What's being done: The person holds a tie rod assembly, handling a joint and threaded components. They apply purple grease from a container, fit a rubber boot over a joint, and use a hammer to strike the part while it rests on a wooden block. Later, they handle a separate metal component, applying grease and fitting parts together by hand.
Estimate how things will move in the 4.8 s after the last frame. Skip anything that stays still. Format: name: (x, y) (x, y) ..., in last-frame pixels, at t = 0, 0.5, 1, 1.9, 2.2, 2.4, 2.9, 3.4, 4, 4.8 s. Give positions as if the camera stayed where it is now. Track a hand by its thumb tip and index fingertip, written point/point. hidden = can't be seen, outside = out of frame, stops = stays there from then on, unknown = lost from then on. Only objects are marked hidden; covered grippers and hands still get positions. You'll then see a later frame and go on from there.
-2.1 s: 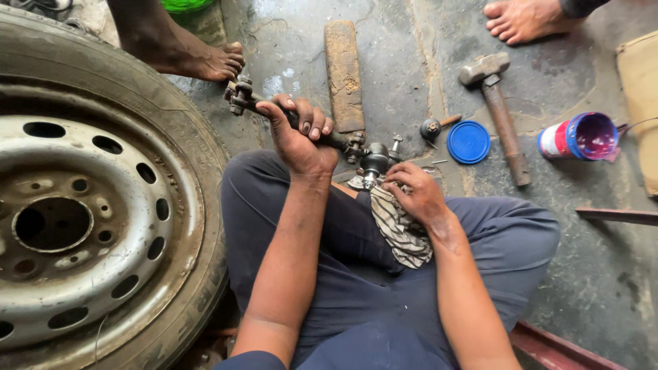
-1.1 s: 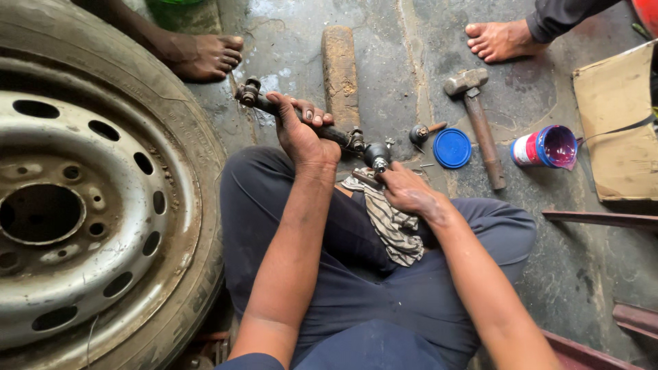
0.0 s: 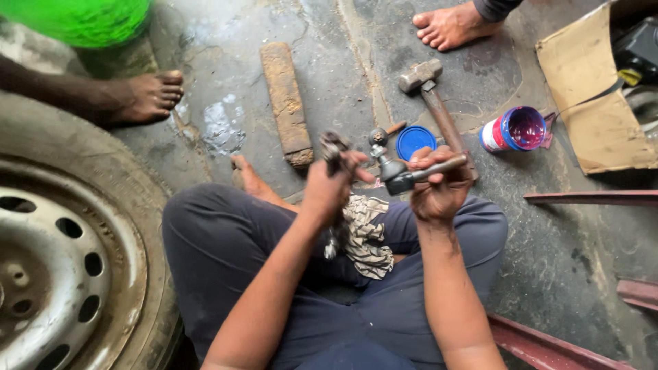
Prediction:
dark tie rod assembly with clamps: (334, 195) (352, 196) (341, 190) (337, 189) (346, 191) (343, 186) (336, 181) (332, 179) (328, 175) (369, 191)
new tie rod end with threaded shank: (409, 175) (395, 168) (376, 170) (377, 182) (380, 182) (374, 179) (371, 174) (368, 171) (365, 169) (391, 174)
left hand: (352, 157)/(359, 157) (379, 173)/(383, 164) (371, 171)/(367, 173) (371, 186)/(358, 173) (377, 191)/(364, 174) (372, 188)/(367, 168) (368, 179)/(362, 166) (366, 175)/(358, 162) (360, 171)/(354, 161) (381, 193)/(380, 160)
right hand: (435, 178)/(437, 159) (406, 173)/(424, 142) (392, 177)/(402, 149) (411, 186)/(415, 170) (409, 193)/(414, 177) (407, 195)/(409, 184) (537, 153)/(555, 125) (517, 160)/(520, 147) (508, 155)/(523, 136) (417, 197)/(420, 167)

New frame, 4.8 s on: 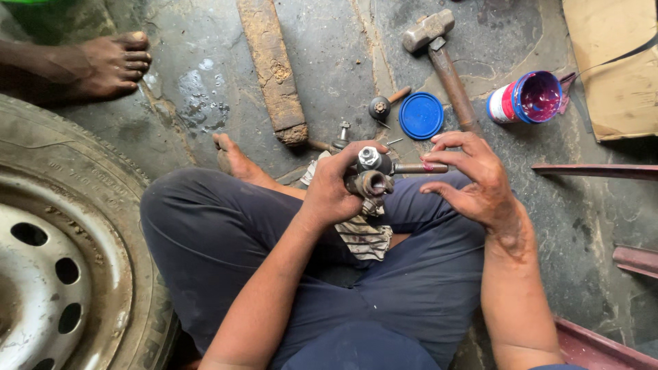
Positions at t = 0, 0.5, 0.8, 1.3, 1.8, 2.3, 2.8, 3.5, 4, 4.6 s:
dark tie rod assembly with clamps: (368, 186) (342, 166) (347, 169) (351, 178) (364, 228) (343, 210) (353, 206) (343, 195) (357, 196) (351, 191)
new tie rod end with threaded shank: (393, 166) (391, 171) (386, 170) (385, 171) (399, 185) (384, 177) (391, 171) (377, 167) (384, 178) (381, 181)
left hand: (381, 188)/(381, 150) (376, 167)/(368, 163) (378, 169)/(370, 162) (386, 186)/(375, 156) (393, 221)/(393, 176) (381, 197)/(373, 159) (386, 197)/(381, 152) (377, 187)/(368, 148) (388, 204)/(378, 157) (383, 198)/(373, 160)
right hand: (422, 191)/(427, 158) (431, 195)/(425, 182) (424, 206)/(433, 164) (416, 205)/(421, 165) (466, 228)/(432, 193) (497, 170)/(511, 139) (550, 130)/(539, 102) (545, 115)/(558, 93) (407, 226)/(413, 183) (407, 235)/(398, 190)

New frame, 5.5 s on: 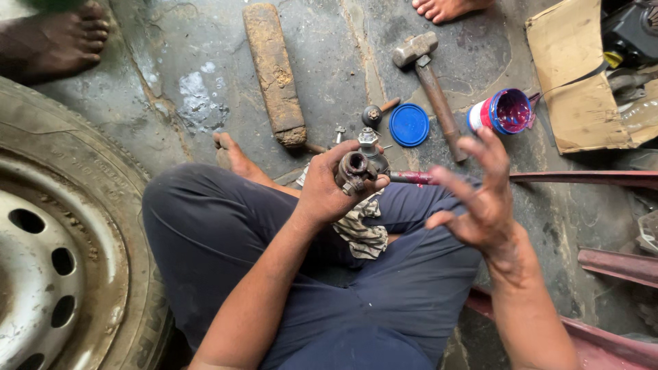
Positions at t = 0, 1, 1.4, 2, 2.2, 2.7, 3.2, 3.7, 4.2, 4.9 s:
dark tie rod assembly with clamps: (355, 175) (367, 229) (342, 177) (344, 187) (344, 193) (365, 181) (353, 206) (353, 208) (354, 194) (381, 193)
new tie rod end with threaded shank: (389, 173) (407, 196) (389, 164) (389, 162) (384, 153) (392, 159) (396, 166) (392, 174) (397, 158) (394, 160)
left hand: (388, 183)/(378, 154) (397, 226)/(400, 183) (382, 165)/(374, 153) (371, 154)/(376, 166) (369, 158)/(372, 148) (388, 182)/(371, 145) (368, 156)/(377, 178) (366, 161)/(381, 185) (377, 168)/(381, 157) (394, 188)/(373, 148)
right hand: (420, 224)/(432, 167) (469, 242)/(428, 202) (429, 230)/(450, 176) (400, 201)/(411, 152) (424, 210)/(435, 137) (502, 185)/(441, 138) (446, 212)/(461, 146) (417, 189)/(430, 143) (436, 215)/(399, 140) (526, 165)/(450, 124)

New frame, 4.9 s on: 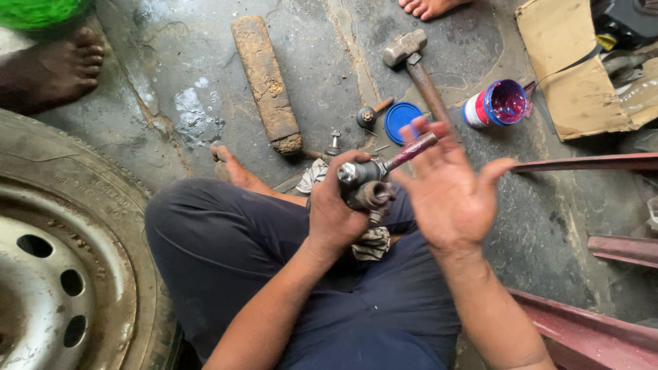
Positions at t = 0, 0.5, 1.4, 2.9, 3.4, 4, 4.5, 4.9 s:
dark tie rod assembly with clamps: (374, 199) (364, 197) (374, 205) (370, 212) (359, 204) (365, 204) (308, 177) (310, 178)
new tie rod end with threaded shank: (385, 166) (386, 173) (392, 176) (388, 179) (381, 175) (383, 177) (346, 151) (344, 151)
striped cloth rag: (368, 234) (368, 234) (368, 234) (368, 234) (368, 234) (368, 234) (352, 220) (346, 221)
left hand: (386, 194)/(363, 156) (389, 195)/(367, 161) (386, 204)/(374, 166) (393, 203)/(373, 167) (384, 203)/(365, 161) (383, 208)/(369, 160) (350, 167)/(327, 142) (350, 168)/(326, 142)
right hand: (514, 164)/(437, 128) (416, 181)/(427, 133) (478, 207)/(414, 146) (421, 199)/(449, 161) (487, 205)/(469, 155) (429, 219)/(426, 139) (363, 230)/(333, 215) (330, 232)/(342, 227)

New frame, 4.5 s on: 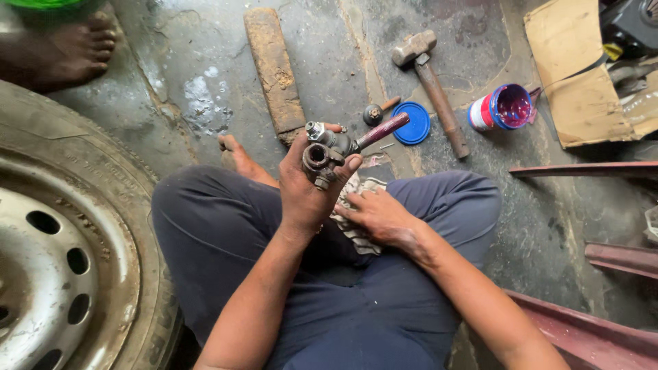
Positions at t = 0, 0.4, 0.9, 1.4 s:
dark tie rod assembly with clamps: (319, 166) (320, 168) (312, 172) (305, 172)
new tie rod end with threaded shank: (357, 142) (355, 142) (349, 140) (341, 136)
left hand: (361, 159)/(339, 132) (360, 159)/(337, 133) (353, 155)/(331, 130) (342, 151)/(323, 124)
right hand: (366, 224)/(337, 208) (334, 225)/(346, 221) (358, 237)/(346, 229) (362, 224)/(351, 206)

